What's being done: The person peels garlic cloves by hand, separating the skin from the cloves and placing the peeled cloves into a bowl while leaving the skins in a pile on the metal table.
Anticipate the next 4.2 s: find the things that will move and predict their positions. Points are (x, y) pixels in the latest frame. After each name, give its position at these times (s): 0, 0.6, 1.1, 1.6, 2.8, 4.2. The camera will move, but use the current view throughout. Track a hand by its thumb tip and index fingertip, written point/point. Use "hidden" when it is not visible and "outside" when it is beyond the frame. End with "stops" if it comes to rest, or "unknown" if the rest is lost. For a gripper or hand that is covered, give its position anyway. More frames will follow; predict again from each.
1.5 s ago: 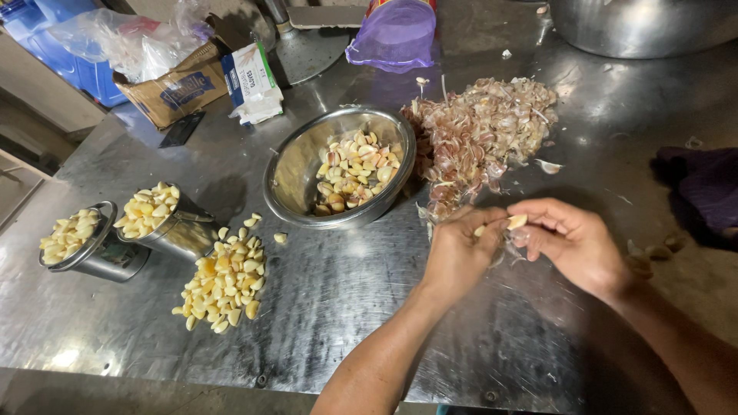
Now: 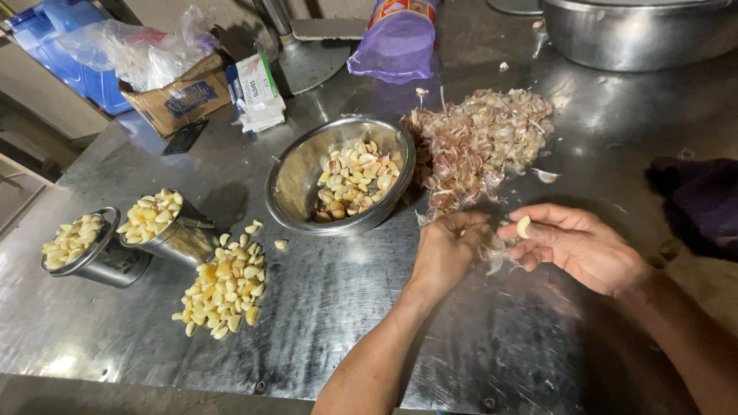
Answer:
pale peeled garlic clove: (524, 227) (497, 233) (507, 236) hidden hidden hidden
handful of peeled garlic cloves: hidden (482, 238) (483, 262) (467, 241) hidden hidden
left hand: (485, 230)/(490, 225) (516, 241)/(522, 232) (501, 228)/(508, 229) (467, 201)/(479, 210) (225, 254)/(224, 254) (516, 242)/(521, 229)
right hand: (533, 229)/(511, 220) (534, 229)/(516, 234) (521, 245)/(513, 255) (530, 237)/(521, 225) (592, 247)/(584, 233) (543, 240)/(526, 224)

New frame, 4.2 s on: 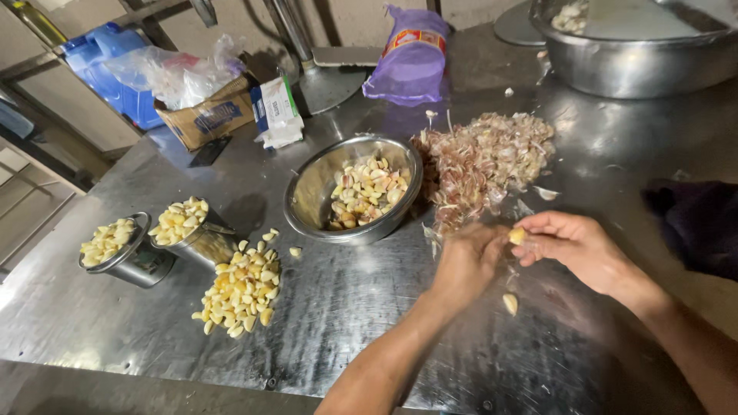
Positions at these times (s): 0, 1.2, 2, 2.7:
plump yellow garlic clove: (517, 235) (522, 258) (513, 251) (506, 249)
left hand: (502, 243)/(507, 232) (513, 253)/(517, 247) (492, 231)/(499, 235) (503, 242)/(509, 244)
right hand: (530, 244)/(515, 231) (525, 252)/(518, 254) (523, 245)/(507, 238) (523, 245)/(512, 239)

